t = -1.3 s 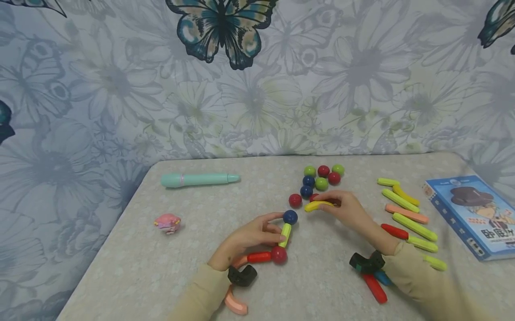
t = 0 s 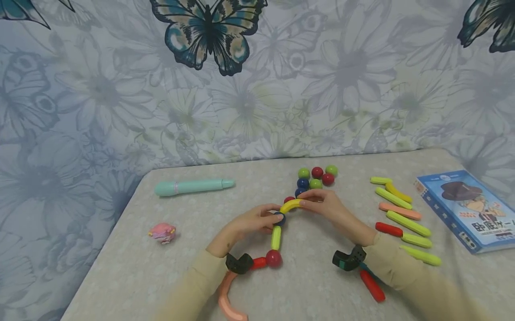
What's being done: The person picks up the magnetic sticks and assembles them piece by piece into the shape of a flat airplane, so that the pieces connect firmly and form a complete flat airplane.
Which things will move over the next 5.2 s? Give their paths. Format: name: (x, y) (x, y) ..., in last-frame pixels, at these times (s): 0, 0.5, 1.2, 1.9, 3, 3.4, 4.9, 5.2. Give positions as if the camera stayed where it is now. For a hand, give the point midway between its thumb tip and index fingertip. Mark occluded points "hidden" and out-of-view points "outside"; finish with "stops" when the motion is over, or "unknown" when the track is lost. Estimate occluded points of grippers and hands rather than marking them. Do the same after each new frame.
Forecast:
yellow curved magnetic stick: (291, 204) (283, 202) (275, 202) (276, 203) (279, 207) (279, 207) (280, 213) (280, 213)
green magnetic ball: (315, 184) (315, 184) (315, 184) (313, 184) (297, 207) (297, 208) (297, 216) (297, 216)
left hand: (276, 214) (270, 212) (263, 214) stops
right hand: (293, 200) (292, 193) (304, 200) (308, 182) (293, 209) (294, 208) (337, 205) (392, 208)

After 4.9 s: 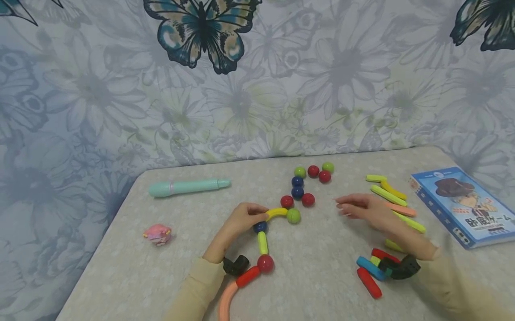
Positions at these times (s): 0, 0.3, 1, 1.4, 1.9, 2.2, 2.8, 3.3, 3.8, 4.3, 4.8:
long lime magnetic stick: (410, 223) (403, 219) (341, 232) (303, 239) (300, 236) (298, 237) (299, 233) (297, 236) stops
right hand: (333, 203) (387, 206) unknown

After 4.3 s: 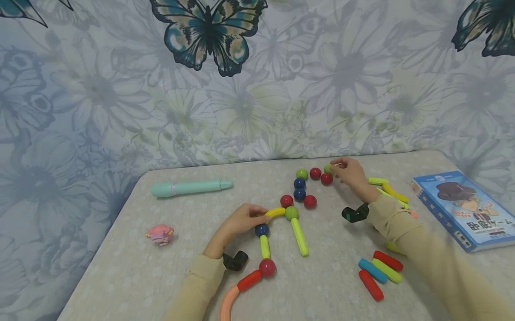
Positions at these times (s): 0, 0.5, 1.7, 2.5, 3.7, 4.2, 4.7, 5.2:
yellow curved magnetic stick: (275, 212) (275, 212) (277, 211) (280, 210) (277, 211) (269, 212) (266, 209) (265, 208)
green magnetic ball: (291, 213) (291, 213) (291, 213) (293, 212) (289, 210) (289, 210) (282, 205) (280, 204)
long lime magnetic stick: (299, 237) (299, 237) (299, 237) (299, 237) (299, 237) (299, 237) (292, 225) (290, 223)
green magnetic ball: (329, 169) (329, 169) (321, 254) (318, 259) (312, 259) (306, 252) (303, 246) (302, 247)
left hand: (263, 216) (263, 217) (278, 212) (287, 212) (275, 216) (263, 269) (261, 266) (260, 265)
right hand: (323, 166) (321, 168) (313, 249) (309, 256) (306, 252) (297, 250) (297, 245) (314, 209)

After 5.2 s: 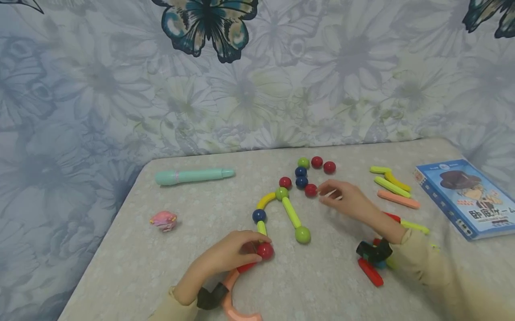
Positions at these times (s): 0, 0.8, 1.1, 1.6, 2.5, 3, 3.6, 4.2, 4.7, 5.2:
short red magnetic stick: (392, 218) (383, 213) (374, 204) (308, 227) (282, 242) stops
left hand: (260, 252) (258, 251) (258, 251) (259, 251) (256, 250) (258, 249) (243, 276) (244, 317) stops
right hand: (314, 198) (377, 216) (370, 207) (305, 227) (279, 242) (282, 239) (369, 234) (371, 236) (360, 258) (358, 272)

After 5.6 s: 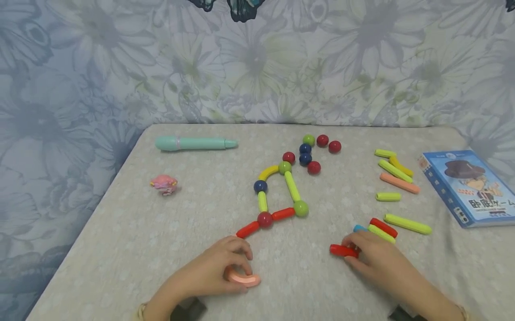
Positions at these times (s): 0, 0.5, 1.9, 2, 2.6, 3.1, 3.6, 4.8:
short red magnetic stick: (344, 251) (285, 260) (272, 264) (271, 264) (270, 263) (269, 263) (270, 258) (273, 262)
right hand: (335, 253) (278, 263) (264, 263) (264, 262) (264, 261) (262, 258) (263, 251) (259, 265)

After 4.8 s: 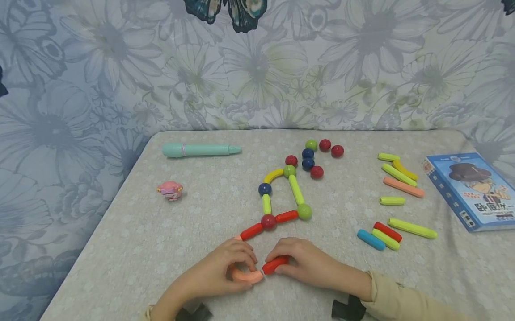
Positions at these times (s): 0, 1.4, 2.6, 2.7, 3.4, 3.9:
red magnetic ball: (317, 172) (317, 172) (317, 172) (317, 172) (321, 192) (295, 253)
left hand: (248, 280) (263, 278) stops
right hand: (263, 268) (315, 250) (331, 177) (320, 172) (311, 195) (284, 253)

